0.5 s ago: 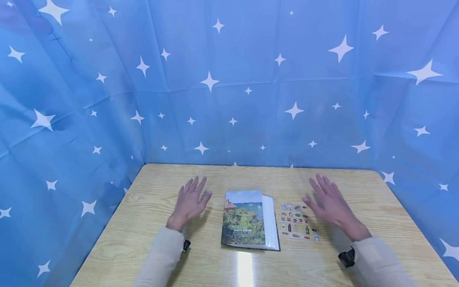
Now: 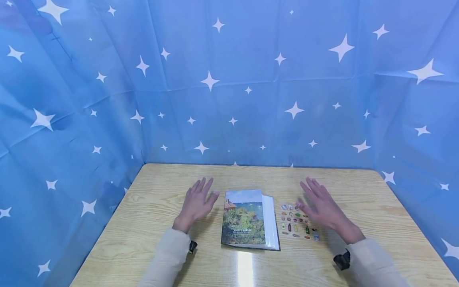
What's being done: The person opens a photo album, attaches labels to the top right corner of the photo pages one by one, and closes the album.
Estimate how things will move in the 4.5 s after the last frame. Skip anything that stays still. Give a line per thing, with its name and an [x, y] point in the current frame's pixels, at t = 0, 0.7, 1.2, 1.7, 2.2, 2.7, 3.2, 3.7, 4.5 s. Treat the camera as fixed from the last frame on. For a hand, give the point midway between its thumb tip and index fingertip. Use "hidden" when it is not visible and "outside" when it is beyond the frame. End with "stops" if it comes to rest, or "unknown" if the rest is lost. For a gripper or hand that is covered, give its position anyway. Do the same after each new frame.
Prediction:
right hand: [306, 194] [291, 202] [279, 208] [272, 213] stops

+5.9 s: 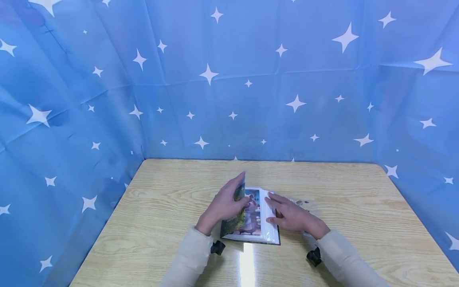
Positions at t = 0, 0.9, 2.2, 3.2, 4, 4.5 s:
photo album with floral cover: [250, 214] [249, 213] [241, 214] [235, 213] [230, 213] [230, 214]
left hand: [252, 184] [236, 180] [210, 179] [195, 185] [192, 192] [193, 193]

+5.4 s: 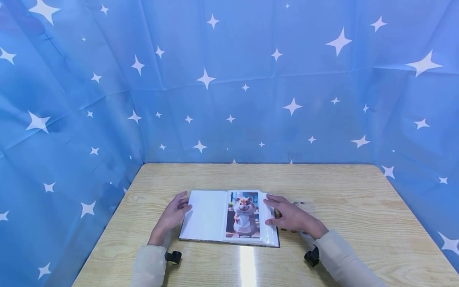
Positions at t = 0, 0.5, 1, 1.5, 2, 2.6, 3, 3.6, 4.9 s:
clear sticker sheet: [301, 206] [301, 206] [301, 206] [301, 206] [301, 206] [296, 220] [296, 219] [297, 220] [297, 214]
right hand: [271, 210] [275, 208] [287, 204] [291, 203] [292, 203] [292, 204] [291, 203] [291, 204] [295, 198]

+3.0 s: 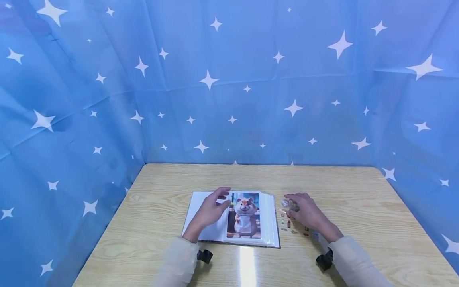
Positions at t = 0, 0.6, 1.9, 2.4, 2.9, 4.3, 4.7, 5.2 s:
clear sticker sheet: [297, 220] [295, 223] [296, 219] [290, 214] [286, 224] [278, 226] stops
small label sticker: hidden hidden hidden [285, 196] [279, 199] [274, 204] stops
left hand: [236, 195] [261, 200] [283, 196] [287, 192] [283, 194] [278, 198] stops
right hand: [292, 204] [292, 205] [295, 199] [293, 195] [287, 198] [280, 204] stops

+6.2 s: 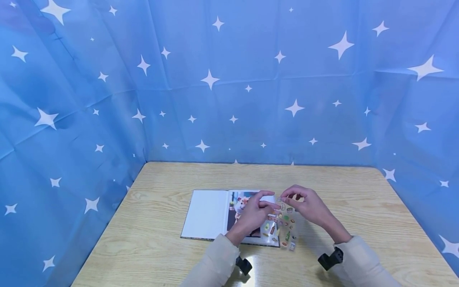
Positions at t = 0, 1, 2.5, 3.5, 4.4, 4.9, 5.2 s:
clear sticker sheet: [280, 226] [294, 224] [292, 230] stops
small label sticker: [282, 199] [283, 196] [286, 200] [281, 200] [272, 199] [263, 197] [258, 197]
left hand: [281, 199] [287, 203] [288, 207] [271, 202] [259, 214] [262, 218] [263, 220]
right hand: [288, 200] [292, 196] [294, 199] [289, 200] [280, 199] [270, 197] [266, 196]

